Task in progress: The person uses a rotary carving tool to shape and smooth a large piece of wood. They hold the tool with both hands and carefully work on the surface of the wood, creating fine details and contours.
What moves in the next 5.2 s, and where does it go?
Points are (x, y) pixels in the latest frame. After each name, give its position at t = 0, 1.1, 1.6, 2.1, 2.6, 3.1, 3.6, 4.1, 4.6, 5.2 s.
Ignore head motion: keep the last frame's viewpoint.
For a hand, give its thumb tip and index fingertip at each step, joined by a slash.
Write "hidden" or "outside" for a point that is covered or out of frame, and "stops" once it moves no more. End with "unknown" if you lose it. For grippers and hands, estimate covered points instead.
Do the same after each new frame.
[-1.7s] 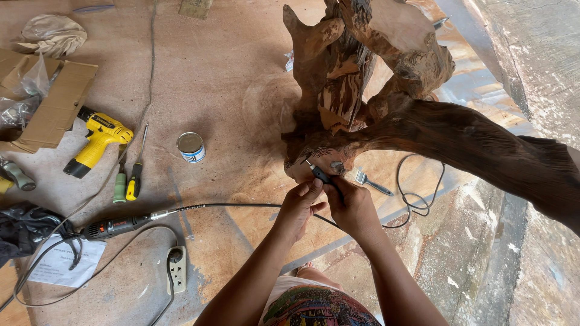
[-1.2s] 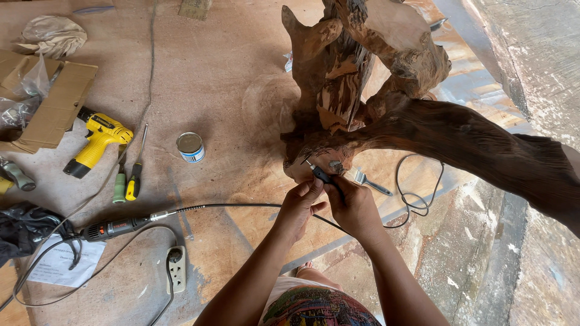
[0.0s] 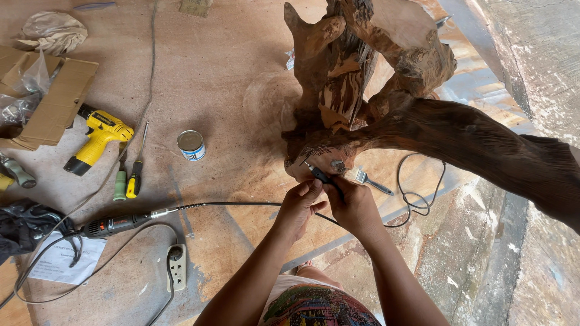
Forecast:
left hand: (322, 176)/(327, 182) (323, 175)/(328, 182) (322, 175)/(327, 182) (323, 175)/(328, 182) (315, 188)/(323, 186) (314, 183)/(321, 187) (315, 182)/(318, 188) (319, 176)/(323, 181) stops

